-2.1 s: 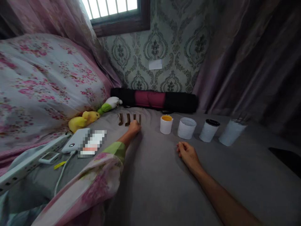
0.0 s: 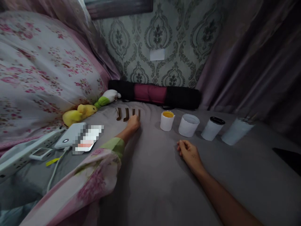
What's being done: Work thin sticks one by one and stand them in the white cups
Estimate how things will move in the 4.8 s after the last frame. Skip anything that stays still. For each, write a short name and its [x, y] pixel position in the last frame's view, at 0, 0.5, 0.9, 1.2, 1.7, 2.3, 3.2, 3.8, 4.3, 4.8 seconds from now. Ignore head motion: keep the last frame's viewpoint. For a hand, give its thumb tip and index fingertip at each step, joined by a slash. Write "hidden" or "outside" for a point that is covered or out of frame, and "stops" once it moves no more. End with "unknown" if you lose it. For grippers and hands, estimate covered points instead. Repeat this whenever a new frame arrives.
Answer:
thin gold stick with bent end: hidden hidden hidden [140, 114] [142, 118] [145, 121] [151, 124] [150, 121] [158, 114] [169, 116]
left hand: [138, 122]/[138, 120] [138, 121]/[138, 120] [139, 120]/[139, 119] [141, 119]/[141, 119] [143, 121]/[143, 120] [148, 124]/[148, 123] [157, 129]/[158, 128] [158, 130]/[159, 128] [160, 133]/[163, 130] [161, 138]/[167, 133]

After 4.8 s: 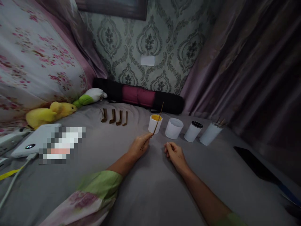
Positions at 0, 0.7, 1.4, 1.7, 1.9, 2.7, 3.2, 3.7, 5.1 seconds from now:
thin gold stick with bent end: [159, 119] [167, 131] [169, 137] [173, 138] [175, 141] [177, 141] [179, 141] [177, 144] [178, 144]
left hand: [150, 140]/[156, 135] [152, 145]/[159, 140] [152, 146]/[158, 143] [153, 146]/[158, 144] [155, 147]/[157, 145] [157, 140]/[159, 142] [161, 145]/[164, 146] [161, 147]/[164, 148] [160, 147]/[162, 148]
right hand: [167, 143]/[164, 147] [169, 142]/[166, 144] [167, 143]/[165, 141] [166, 143]/[164, 141] [167, 142]/[165, 142] [169, 141]/[168, 142] [171, 142]/[169, 142] [174, 142]/[171, 143] [194, 137]/[191, 138]

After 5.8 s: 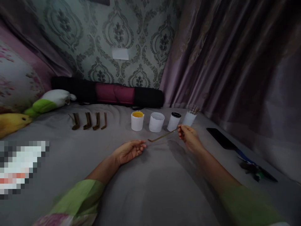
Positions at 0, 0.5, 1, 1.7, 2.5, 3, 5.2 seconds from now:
thin gold stick with bent end: [165, 136] [187, 123] [205, 112] [215, 99] [208, 102] [197, 109] hidden
right hand: [181, 125]/[179, 127] [206, 116]/[204, 118] [229, 103]/[225, 105] [240, 87]/[230, 90] [222, 90]/[217, 93] [207, 101]/[203, 103] unknown

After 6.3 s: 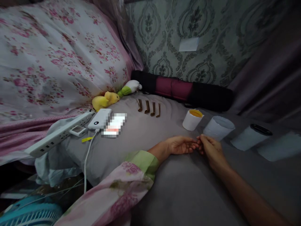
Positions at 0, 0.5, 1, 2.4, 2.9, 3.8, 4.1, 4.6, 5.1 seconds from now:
thin gold stick with bent end: hidden hidden hidden hidden hidden hidden [163, 109] [167, 113] [171, 116]
left hand: [195, 141]/[198, 143] [192, 138]/[196, 139] [178, 124]/[179, 125] [160, 115]/[160, 115] [159, 116]/[160, 115] unknown
right hand: [200, 134]/[197, 138] [201, 138]/[197, 143] stops

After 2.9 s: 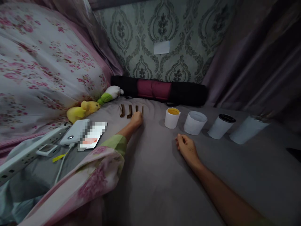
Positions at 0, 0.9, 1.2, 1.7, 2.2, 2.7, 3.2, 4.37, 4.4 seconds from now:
thin gold stick with bent end: hidden hidden [144, 112] [147, 115] [150, 117] [154, 118] [157, 117] [187, 122] [187, 123]
right hand: [178, 134]/[175, 140] [179, 135]/[175, 140] [179, 135]/[176, 141] [179, 135]/[175, 141] [178, 135]/[175, 140] [178, 135]/[175, 140] [178, 135]/[175, 141] [189, 132]/[183, 137] [190, 132]/[183, 137]

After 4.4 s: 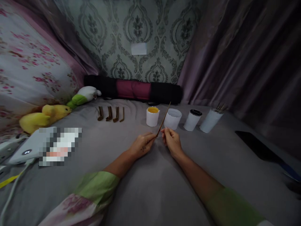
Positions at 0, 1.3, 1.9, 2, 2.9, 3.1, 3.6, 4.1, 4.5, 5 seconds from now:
thin gold stick with bent end: [164, 119] [168, 125] [170, 126] [171, 126] [171, 132] [172, 133] [174, 134] [179, 133] [208, 120] [257, 103]
left hand: [156, 140]/[160, 140] [155, 141]/[161, 139] [156, 141]/[159, 137] [155, 142]/[159, 136] [155, 138]/[157, 137] [156, 139]/[158, 137] [157, 139]/[159, 138] [156, 138]/[159, 137] [154, 137]/[157, 135] [154, 137]/[156, 135]
right hand: [166, 127]/[162, 132] [164, 128]/[161, 131] [166, 128]/[163, 129] [167, 128]/[163, 129] [181, 125]/[176, 127] [190, 125]/[184, 126] [195, 127]/[189, 128] [202, 125]/[197, 128] [245, 112]/[239, 115] outside

